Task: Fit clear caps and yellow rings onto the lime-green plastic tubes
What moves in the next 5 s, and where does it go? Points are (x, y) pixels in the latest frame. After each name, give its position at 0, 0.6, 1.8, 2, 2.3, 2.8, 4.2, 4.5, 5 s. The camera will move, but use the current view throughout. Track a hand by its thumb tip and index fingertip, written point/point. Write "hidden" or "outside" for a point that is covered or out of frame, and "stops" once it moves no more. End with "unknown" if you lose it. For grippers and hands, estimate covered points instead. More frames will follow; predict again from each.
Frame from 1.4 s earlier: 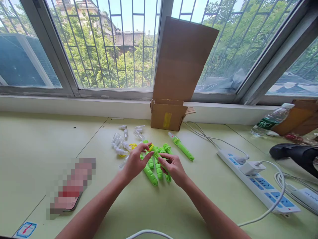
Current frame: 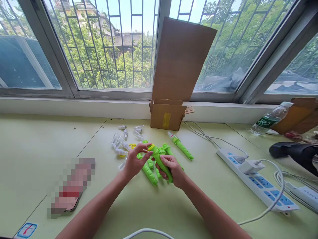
right hand: (160, 157)/(155, 163) (161, 157)/(153, 161) (152, 161)/(154, 163) (153, 161)/(157, 165) (154, 160)/(158, 166) (157, 160)/(158, 167) (154, 161)/(153, 166) (155, 161)/(154, 166) (152, 163)/(156, 168)

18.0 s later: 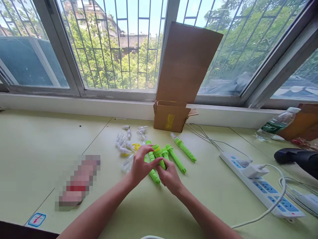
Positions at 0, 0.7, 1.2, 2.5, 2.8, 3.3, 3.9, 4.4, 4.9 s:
right hand: (154, 164)/(157, 169) (154, 165)/(159, 171) (154, 163)/(157, 168) (154, 167)/(156, 168) (156, 164)/(156, 164) (155, 164)/(157, 167) (156, 164)/(159, 168) (157, 164)/(157, 162) (154, 164)/(157, 167)

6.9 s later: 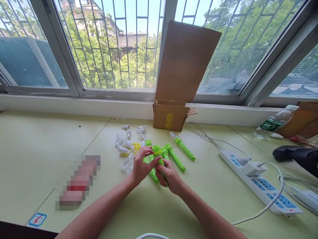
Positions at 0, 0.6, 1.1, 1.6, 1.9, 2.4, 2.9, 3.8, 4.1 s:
left hand: (159, 158)/(153, 154) (158, 157)/(153, 154) (159, 159)/(154, 155) (159, 159)/(154, 155) (160, 160)/(154, 155) (158, 157)/(153, 152) (158, 158)/(148, 148) (151, 148)/(148, 143) (152, 149)/(149, 143)
right hand: (154, 164)/(159, 170) (153, 163)/(157, 169) (154, 163)/(158, 168) (155, 163)/(159, 170) (155, 164)/(159, 171) (155, 160)/(157, 161) (154, 161)/(154, 162) (154, 162)/(155, 155) (154, 162)/(152, 158)

